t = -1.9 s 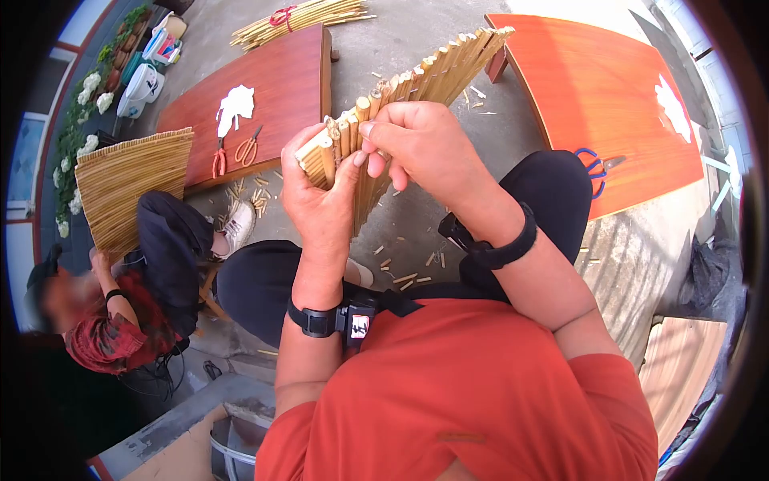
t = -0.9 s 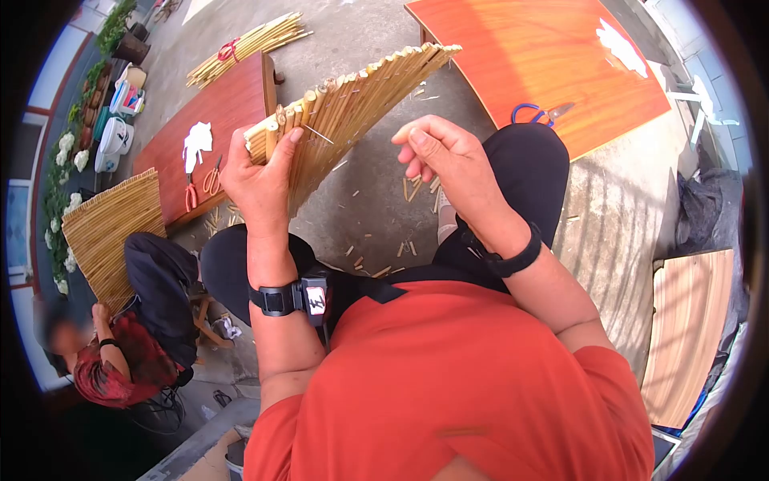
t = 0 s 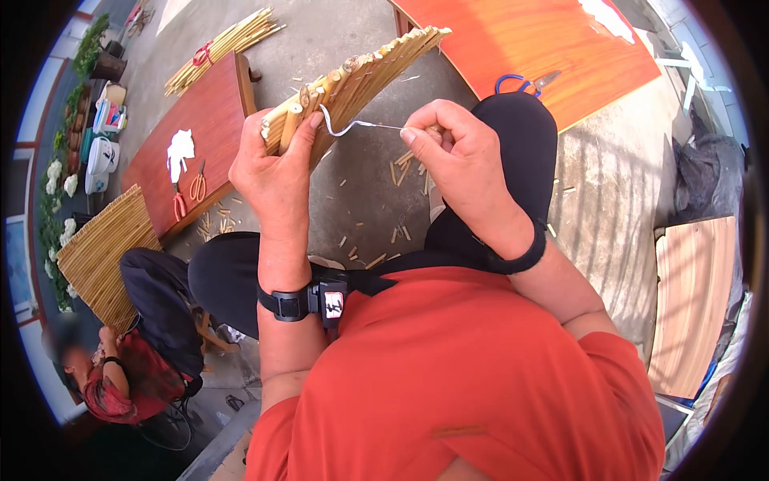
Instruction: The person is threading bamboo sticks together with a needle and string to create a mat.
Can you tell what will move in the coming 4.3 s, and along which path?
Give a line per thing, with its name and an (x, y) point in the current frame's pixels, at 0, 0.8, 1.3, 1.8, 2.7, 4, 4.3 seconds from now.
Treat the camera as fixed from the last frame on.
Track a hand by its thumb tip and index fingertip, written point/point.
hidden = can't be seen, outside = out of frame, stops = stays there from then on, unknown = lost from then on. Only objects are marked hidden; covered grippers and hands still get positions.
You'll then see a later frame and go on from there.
bamboo stick mat: (342, 94) (307, 74) (306, 74) (295, 77) (269, 107) (236, 199) (244, 202)
metal needle: (390, 126) hidden hidden hidden (226, 155) (216, 232) (222, 265)
white string: (342, 131) (367, 125) (379, 140) (352, 145) (263, 167) (220, 268) (248, 273)
left hand: (313, 113)/(285, 115) (275, 91)/(241, 93) (258, 70)/(213, 78) (241, 87)/(177, 68) (188, 170)/(184, 168) (197, 250)/(198, 248) (198, 244)/(200, 243)
right hand: (407, 141)/(415, 140) (461, 172)/(464, 183) (511, 228)/(508, 237) (477, 224)/(474, 211) (253, 139)/(264, 146) (216, 242)/(233, 247) (227, 265)/(243, 270)

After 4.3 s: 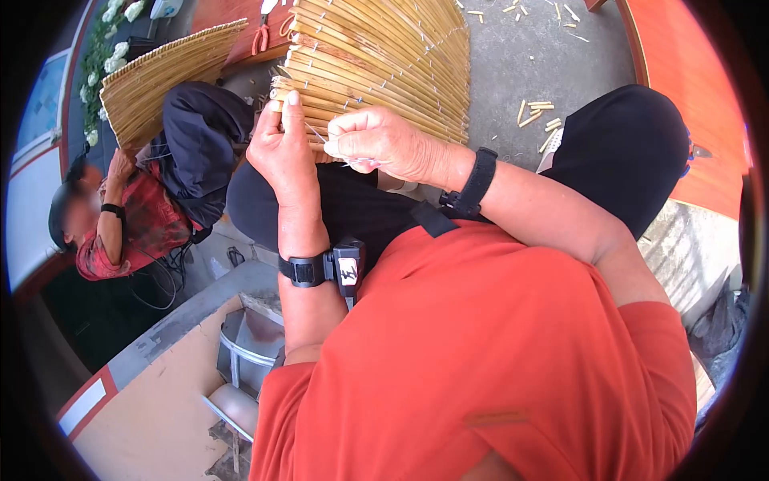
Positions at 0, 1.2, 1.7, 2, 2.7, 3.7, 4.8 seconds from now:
bamboo stick mat: (379, 66) (393, 68) outside outside outside outside outside
metal needle: (316, 133) (469, 42) outside outside outside outside outside
white string: (354, 162) (389, 65) outside outside outside outside (572, 30)
left hand: (290, 94)/(291, 94) (350, 127)/(326, 105) (397, 6)/outside outside outside outside outside
right hand: (329, 141)/(349, 155) (454, 57)/(437, 63) (598, 2)/(596, 2) outside outside (549, 7)/outside (588, 18)/outside

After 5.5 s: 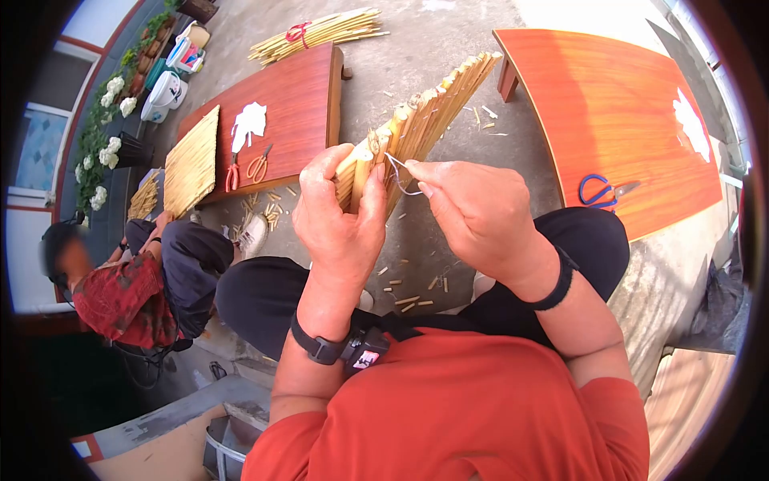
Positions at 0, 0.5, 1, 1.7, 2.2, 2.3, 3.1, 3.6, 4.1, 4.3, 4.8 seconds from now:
bamboo stick mat: (411, 130) (391, 127) (385, 128) (375, 131) (432, 122) (440, 142) (378, 130) (354, 126) (353, 121) (350, 122) (356, 140)
metal needle: (396, 160) (373, 141) (366, 148) (363, 151) (406, 188) (424, 209) (384, 196) (364, 190) (356, 184) (353, 183) (356, 198)
white string: (404, 190) (394, 166) (382, 175) (379, 186) (416, 218) (425, 240) (389, 215) (368, 212) (362, 206) (360, 204) (357, 219)
right hand: (428, 186)/(413, 168) (422, 162)/(411, 151) (409, 166)/(398, 157) (402, 159)/(384, 150) (435, 214)/(425, 194) (441, 229)/(433, 212) (397, 207)/(389, 201) (372, 198)/(366, 195) (367, 191)/(362, 191) (364, 189)/(360, 188) (364, 203)/(360, 202)

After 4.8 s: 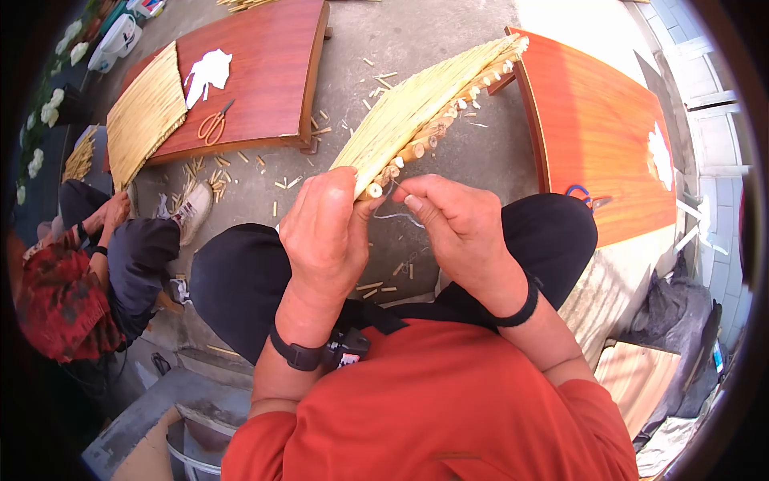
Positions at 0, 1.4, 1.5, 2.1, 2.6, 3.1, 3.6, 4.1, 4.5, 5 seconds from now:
bamboo stick mat: (415, 114) (290, 145) (289, 144) (314, 151) (381, 192) (536, 184) (538, 174) (641, 256) (406, 155) (403, 160)
metal needle: (399, 188) (285, 210) (281, 209) (312, 218) (358, 240) (532, 199) hidden hidden hidden hidden
white string: (399, 215) (294, 249) (291, 246) (324, 253) (358, 290) (516, 248) (545, 223) (469, 250) (428, 264) (424, 270)
left hand: (373, 190)/(354, 173) (276, 222)/(250, 223) (275, 223)/(251, 221) (295, 223)/(273, 210) (323, 248)/(310, 245) (527, 197)/(536, 173) (515, 190)/(536, 160) (558, 321)/(621, 321) (391, 237)/(414, 222) (393, 262)/(414, 276)
right hand: (410, 196)/(403, 194) (297, 222)/(293, 216) (290, 217)/(287, 212) (322, 227)/(320, 223) (371, 258)/(362, 244) (538, 204)/(529, 204) (561, 197)/(549, 190) (599, 321)/(600, 307) (431, 231)/(422, 222) (419, 247)/(411, 250)

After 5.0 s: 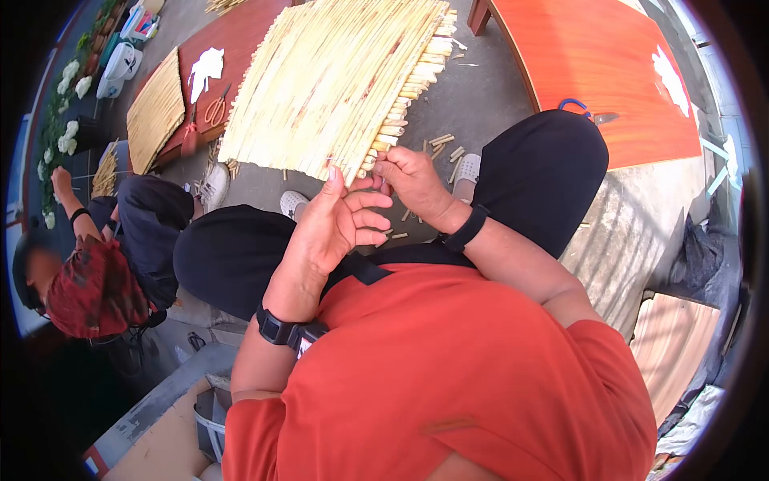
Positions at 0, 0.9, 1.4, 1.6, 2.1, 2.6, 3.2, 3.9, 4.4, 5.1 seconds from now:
bamboo stick mat: (336, 82) (334, 100) (340, 87) (368, 65) (420, 62) (412, 54) (313, 77) (299, 38) (285, 44) (302, 48)
metal needle: hidden hidden hidden hidden (377, 70) (368, 119) (360, 166) (255, 51) (256, 63) (281, 74)
white string: (390, 187) (387, 199) (385, 171) (400, 180) (410, 154) (373, 139) (303, 87) (258, 73) (256, 85) (283, 107)
left hand: (340, 172)/(366, 187) (348, 173)/(367, 170) (348, 206)/(327, 194) (356, 186)/(296, 116) (350, 101)/(318, 62) (330, 79)/(290, 49) (243, 52)/(219, 50) (235, 68)/(204, 61) (240, 69)/(208, 67) (263, 82)/(224, 76)
right hand: (375, 161)/(370, 167) (371, 169)/(359, 168) (382, 147)/(375, 150) (399, 139)/(384, 144) (391, 75)/(377, 101) (349, 75)/(362, 99) (360, 143)/(383, 158) (288, 65)/(278, 53) (282, 78)/(259, 54) (314, 81)/(295, 71)

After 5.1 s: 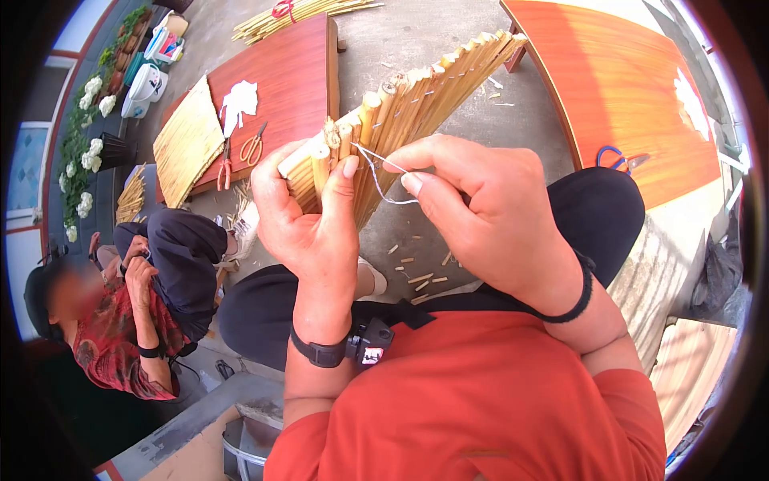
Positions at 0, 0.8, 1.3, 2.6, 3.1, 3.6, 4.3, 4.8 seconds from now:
bamboo stick mat: (390, 120) (451, 177) (456, 166) (386, 134) (389, 131) (422, 152) (415, 141) (423, 147)
metal needle: (380, 158) (467, 233) (464, 211) (356, 168) (375, 175) (408, 197) hidden hidden
white string: (384, 197) (463, 270) (458, 254) (369, 214) (374, 216) (417, 239) (408, 239) (411, 236)
left hand: (347, 154)/(300, 142) (431, 229)/(410, 215) (428, 212)/(403, 198) (340, 169)/(284, 149) (349, 167)/(293, 146) (392, 198)/(345, 179) (392, 198)/(348, 186) (403, 210)/(368, 198)
right hand: (417, 171)/(396, 157) (482, 256)/(462, 241) (476, 239)/(460, 233) (406, 201)/(372, 174) (409, 204)/(380, 171) (440, 232)/(416, 199) (424, 219)/(406, 192) (419, 207)/(431, 198)

